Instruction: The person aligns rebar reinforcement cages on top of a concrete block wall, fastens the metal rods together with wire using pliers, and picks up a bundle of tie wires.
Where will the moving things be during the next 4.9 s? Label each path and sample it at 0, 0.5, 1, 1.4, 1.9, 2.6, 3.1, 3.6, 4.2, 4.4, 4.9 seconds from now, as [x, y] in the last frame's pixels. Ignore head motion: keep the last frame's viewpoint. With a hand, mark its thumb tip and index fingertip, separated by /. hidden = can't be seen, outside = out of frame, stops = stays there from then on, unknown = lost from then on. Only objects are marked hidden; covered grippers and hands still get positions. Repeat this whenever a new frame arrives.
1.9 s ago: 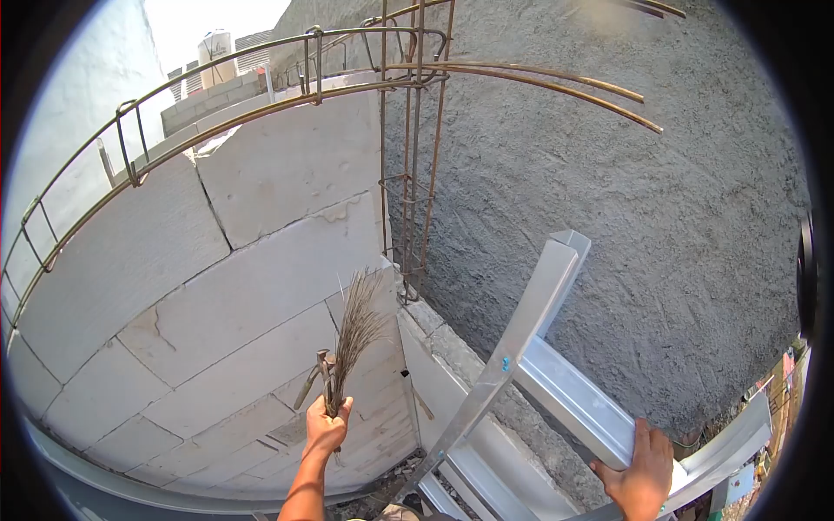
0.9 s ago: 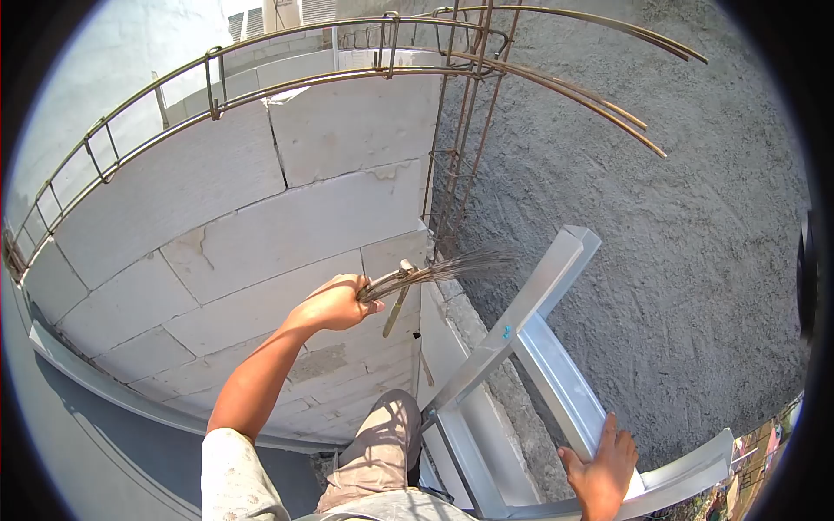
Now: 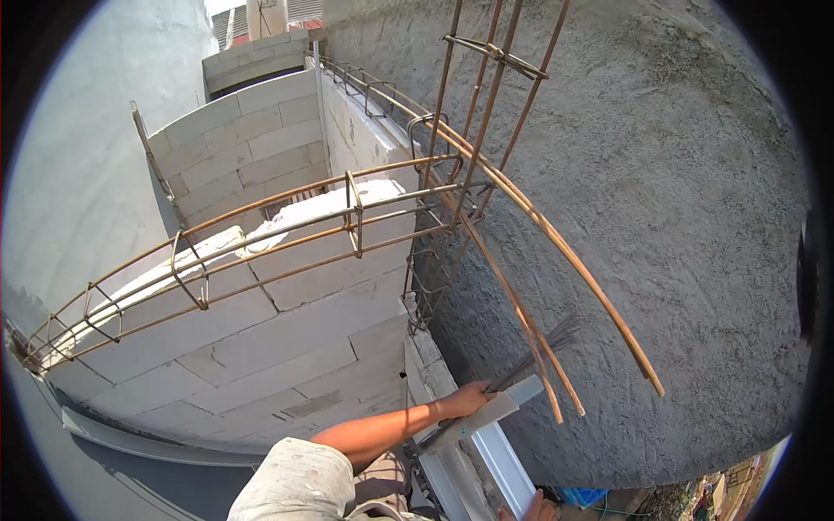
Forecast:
bundle of tie wires: [506, 378] [499, 380] [440, 371] [438, 371] [442, 371] [444, 374] [445, 373] [430, 380] stops
rebar cage with long protruding rods: [450, 163] [450, 163] [450, 163] [450, 163] [450, 163] [450, 163] [450, 163] [450, 163] [451, 169] [457, 156] [448, 146]
left hand: [498, 396]/[496, 393] [497, 399]/[489, 397] [433, 392]/[421, 390] [439, 384]/[430, 395] [432, 380]/[432, 380] [441, 391]/[436, 368] [444, 389]/[432, 365] [427, 330]/[429, 321] [454, 192]/[418, 149] [451, 184]/[414, 146] [424, 148]/[398, 144]
right hand: [502, 511]/[542, 491] [503, 511]/[543, 492] [502, 510]/[540, 489] [500, 511]/[540, 488] [502, 515]/[541, 491] [501, 516]/[540, 493] [500, 516]/[540, 492] [505, 510]/[535, 482] [627, 349]/[637, 295] [660, 306]/[655, 267] [662, 307]/[654, 265]

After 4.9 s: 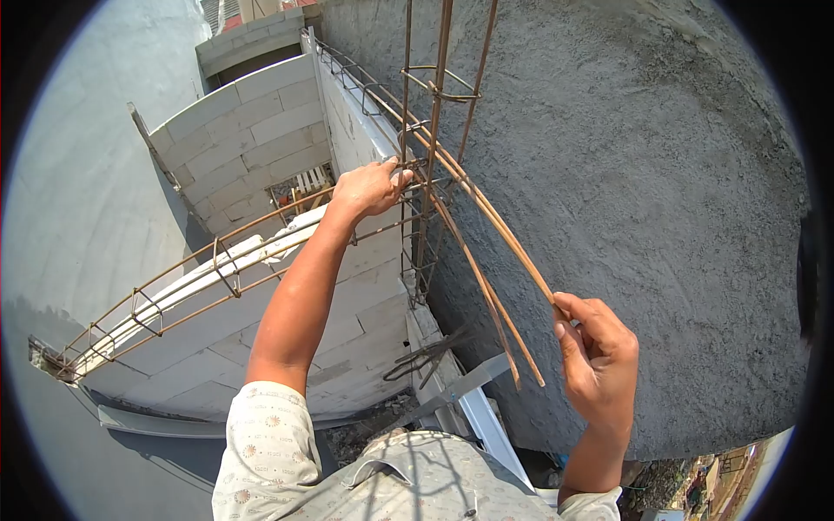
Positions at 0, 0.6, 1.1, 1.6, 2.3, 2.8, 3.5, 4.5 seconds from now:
rebar cage with long protruding rods: [433, 163] [425, 154] [427, 153] [428, 159] [426, 154] [432, 151] [430, 151] [399, 166]
left hand: [409, 174]/[390, 164] [411, 150]/[397, 141] [408, 149]/[401, 150] [402, 143]/[407, 145] [410, 143]/[405, 147] [412, 141]/[405, 154] [410, 142]/[408, 152] [402, 134]/[409, 143]
right hand: [563, 329]/[558, 300] [559, 323]/[558, 302] [553, 317]/[550, 296] [550, 320]/[550, 300] [572, 362]/[571, 324] [484, 308]/[492, 285] [498, 291]/[496, 281] [496, 297]/[484, 286]

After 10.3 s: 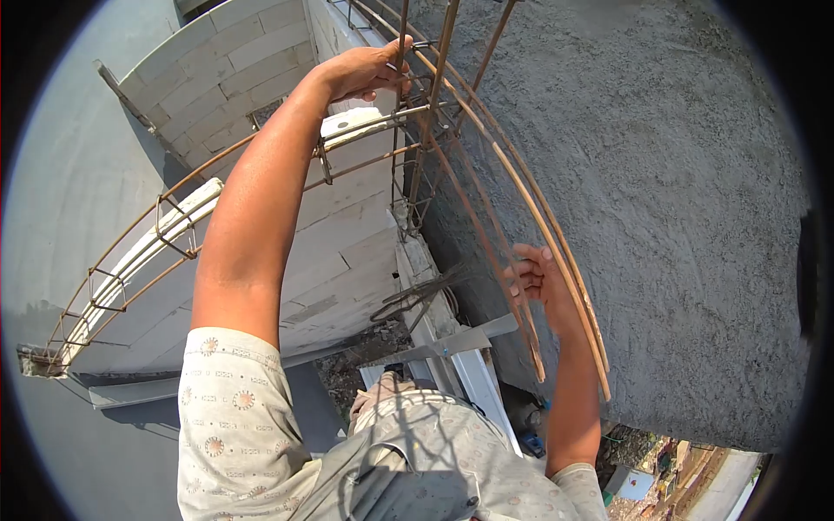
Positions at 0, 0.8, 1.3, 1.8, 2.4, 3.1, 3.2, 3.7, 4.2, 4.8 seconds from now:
bundle of tie wires: [420, 290] [420, 290] [420, 290] [415, 284] [409, 268] stops
steel pincer pliers: [425, 305] [425, 305] [425, 305] [425, 305] [425, 305] [425, 305] [425, 305] [434, 294] [466, 279] [605, 310]
rebar cage with long protruding rods: [430, 78] [428, 97] [427, 110] [431, 109] [422, 95] [425, 97] [425, 97] [427, 73] stops

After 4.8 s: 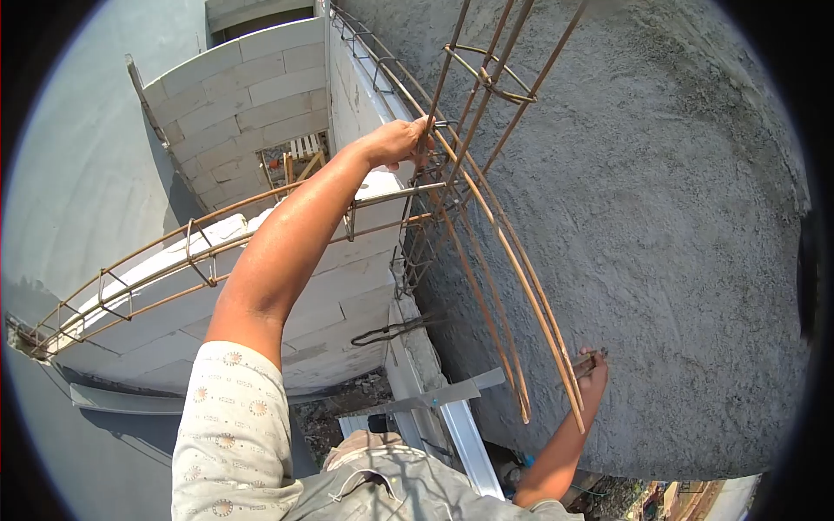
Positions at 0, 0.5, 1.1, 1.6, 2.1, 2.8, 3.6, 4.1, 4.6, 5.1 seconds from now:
steel pincer pliers: [585, 365] [607, 233] [497, 97] [465, 76] [439, 64] [441, 65] [485, 111] [502, 111] [542, 159] [647, 249]
left hand: [433, 117]/[431, 150] [429, 120]/[431, 148] [433, 122]/[433, 139] [433, 122]/[436, 134] [431, 125]/[434, 137] [431, 128]/[436, 135] [432, 125]/[435, 131] [434, 125]/[437, 134] [430, 124]/[428, 142] [426, 131]/[426, 131]
right hand: [598, 351]/[592, 349] [615, 237]/[612, 231] [531, 103]/[496, 96] [481, 73]/[453, 78] [458, 66]/[433, 76] [460, 69]/[450, 65] [505, 122]/[517, 122] [541, 123]/[515, 107] [573, 186]/[580, 186] [641, 248]/[636, 235]

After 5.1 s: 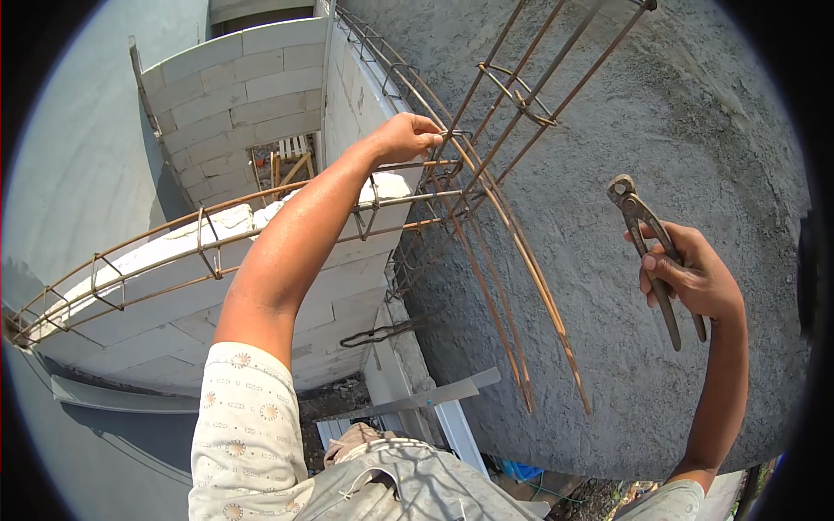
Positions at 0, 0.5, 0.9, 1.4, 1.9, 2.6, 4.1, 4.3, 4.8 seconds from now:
steel pincer pliers: [652, 250] [567, 267] [524, 325] [555, 248] [495, 172] [468, 171] [467, 169] [481, 167] [485, 126]
left hand: [442, 138]/[440, 139] [442, 138]/[436, 139] [437, 211]/[416, 172] [442, 225]/[423, 190] [440, 221]/[418, 191] stops
right hand: [640, 253]/[634, 242] [559, 275]/[559, 265] [514, 329]/[516, 313] [547, 266]/[547, 248] [501, 178]/[496, 172] [477, 168]/[478, 164] [476, 169]/[480, 162] [499, 181]/[501, 175] [511, 115]/[506, 108]

